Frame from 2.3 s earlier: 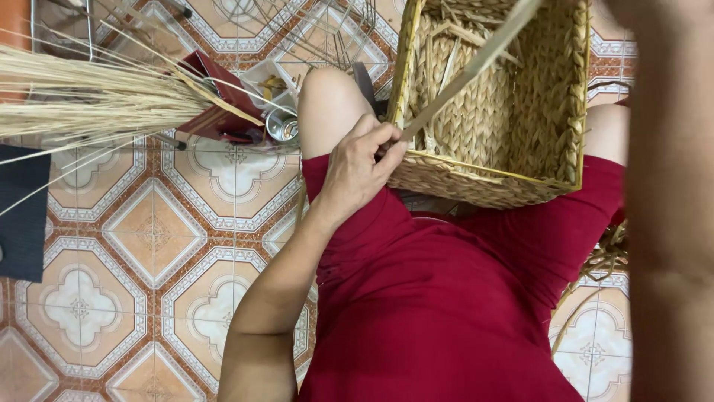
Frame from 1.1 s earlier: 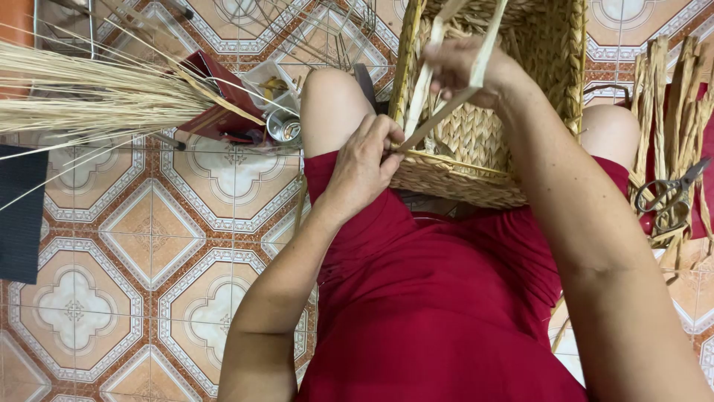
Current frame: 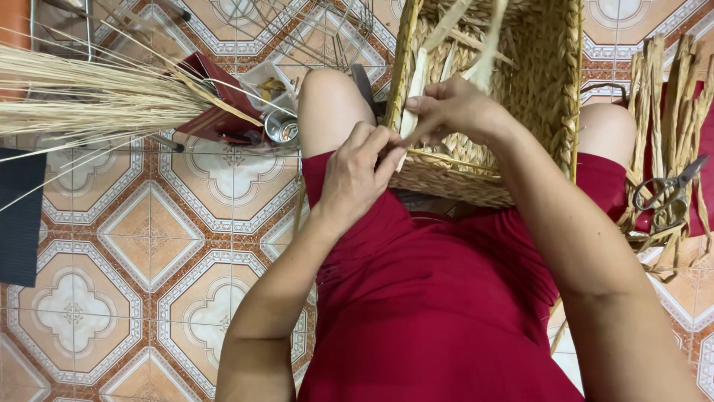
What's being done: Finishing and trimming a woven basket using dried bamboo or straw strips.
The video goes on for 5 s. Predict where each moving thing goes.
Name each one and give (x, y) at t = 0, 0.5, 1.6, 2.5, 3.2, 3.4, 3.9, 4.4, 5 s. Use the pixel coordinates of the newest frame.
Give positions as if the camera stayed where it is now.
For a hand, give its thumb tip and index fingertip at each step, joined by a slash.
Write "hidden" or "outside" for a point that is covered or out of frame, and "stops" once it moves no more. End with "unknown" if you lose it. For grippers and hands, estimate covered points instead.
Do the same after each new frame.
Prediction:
long flat dried straw strip: (489, 47) (443, 57) (497, 278) (574, 153) (512, 54) (512, 55) (457, 52) (469, 57) (459, 58)
left hand: (403, 153)/(392, 143) (396, 138)/(391, 136) (397, 137)/(389, 134) (411, 160)/(410, 146) (416, 149)/(409, 147) (422, 156)/(410, 149) (412, 157)/(405, 146) (412, 163)/(402, 148) (410, 165)/(400, 149)
right hand: (414, 103)/(418, 115) (404, 164)/(407, 156) (444, 255)/(439, 251) unknown

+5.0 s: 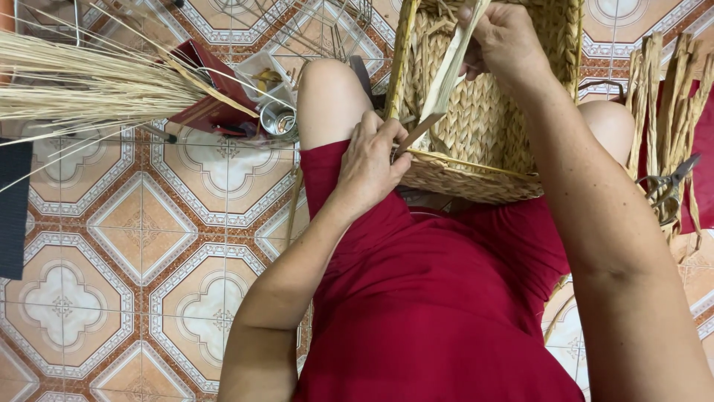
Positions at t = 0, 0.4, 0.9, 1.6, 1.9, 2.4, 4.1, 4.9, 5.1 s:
long flat dried straw strip: (460, 50) (488, 56) (474, 44) (420, 64) (443, 242) (473, 226) (509, 41) (465, 47) (463, 48)
left hand: (409, 158)/(399, 142) (410, 157)/(402, 139) (406, 161)/(403, 141) (404, 136)/(397, 139) (403, 134)/(395, 139) (403, 133)/(395, 134) (416, 134)/(407, 136) (409, 151)/(403, 131) (411, 152)/(403, 132)
right hand: (465, 8)/(460, 33) (428, 93)/(429, 97) (416, 116)/(415, 124) (420, 180)/(422, 176) (508, 358)/(497, 360) (436, 218)/(426, 206) unknown

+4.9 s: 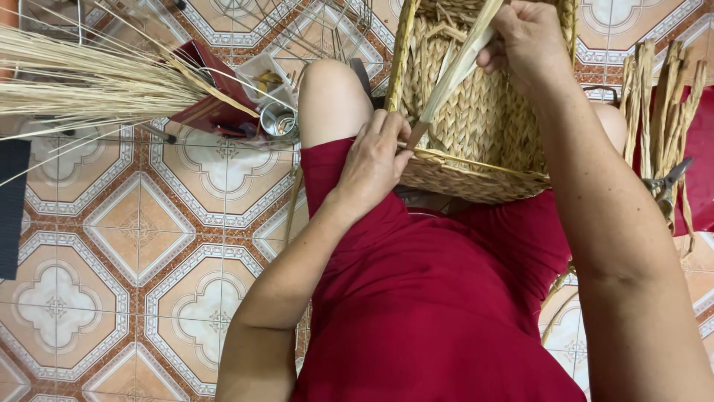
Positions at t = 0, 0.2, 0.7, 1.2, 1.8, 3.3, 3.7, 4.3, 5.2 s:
long flat dried straw strip: (466, 54) (464, 55) (457, 55) (445, 51) (422, 72) (539, 247) (568, 169) (495, 52) (473, 66)
left hand: (410, 154)/(404, 134) (412, 155)/(404, 136) (412, 152)/(406, 136) (407, 155)/(404, 132) (410, 134)/(404, 135) (410, 149)/(419, 143) (414, 152)/(427, 148) (420, 138)/(414, 141) (416, 160)/(410, 145)
right hand: outside/(483, 27) (487, 10)/(475, 31) (464, 38)/(456, 55) (436, 81)/(429, 89) (418, 160)/(423, 141) (673, 344)/(625, 315) (642, 311)/(628, 268) (680, 29)/(651, 32) (512, 7)/(493, 34)

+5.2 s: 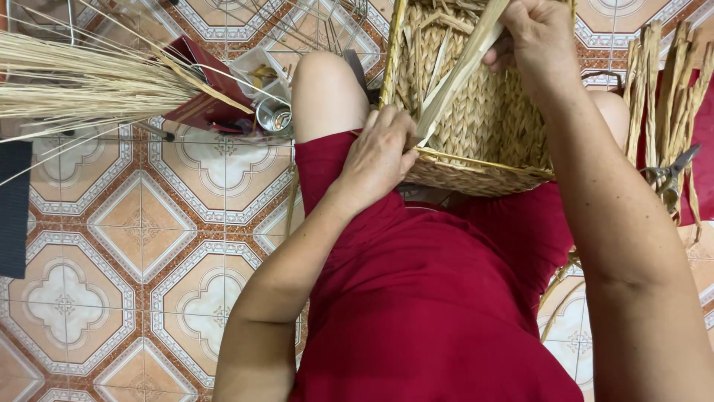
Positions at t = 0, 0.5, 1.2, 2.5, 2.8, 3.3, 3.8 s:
long flat dried straw strip: (471, 56) (454, 50) (460, 53) (439, 47) (415, 56) (428, 190) (472, 270)
left hand: (414, 154)/(407, 139) (413, 154)/(407, 140) (412, 154)/(406, 127) (406, 142)/(400, 136) (409, 130)/(400, 133) (404, 129)/(396, 94) (408, 128)/(398, 93)
right hand: outside/(490, 22) (450, 77)/(444, 88) (447, 79)/(440, 88) (420, 119)/(417, 124) (432, 144)/(438, 127) (454, 231)/(461, 237) (432, 204)/(415, 185)

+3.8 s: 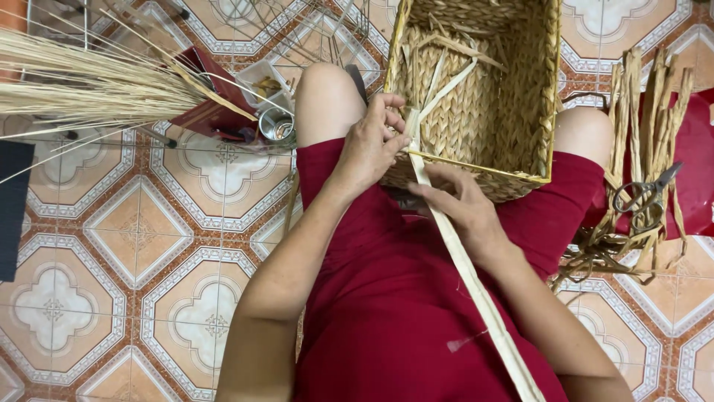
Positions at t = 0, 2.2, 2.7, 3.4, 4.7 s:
long flat dried straw strip: (469, 274) (507, 57) (471, 67) (466, 69) (463, 70)
left hand: (407, 137)/(398, 104) (411, 140)/(404, 148) (408, 162)/(403, 149) (407, 164)/(401, 148) (406, 160)/(403, 143)

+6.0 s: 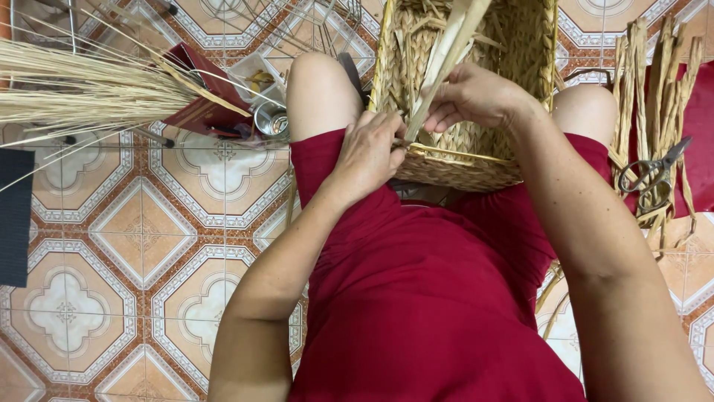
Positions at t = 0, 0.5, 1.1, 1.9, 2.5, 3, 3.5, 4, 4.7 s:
long flat dried straw strip: (452, 54) (441, 55) (410, 121) (520, 254) (543, 55) (526, 48) (526, 53) (512, 38) (432, 59)
left hand: (398, 152)/(398, 137) (406, 146)/(398, 136) (407, 133)/(393, 136) (411, 135)/(400, 135) (413, 148)/(409, 143) (407, 145)/(403, 141) (405, 150)/(401, 133) (403, 149)/(399, 134) (410, 130)/(403, 138)
right hand: (428, 88)/(423, 103) (419, 126)/(421, 131) (434, 203)/(436, 199) (516, 270)/(497, 248) outside unknown

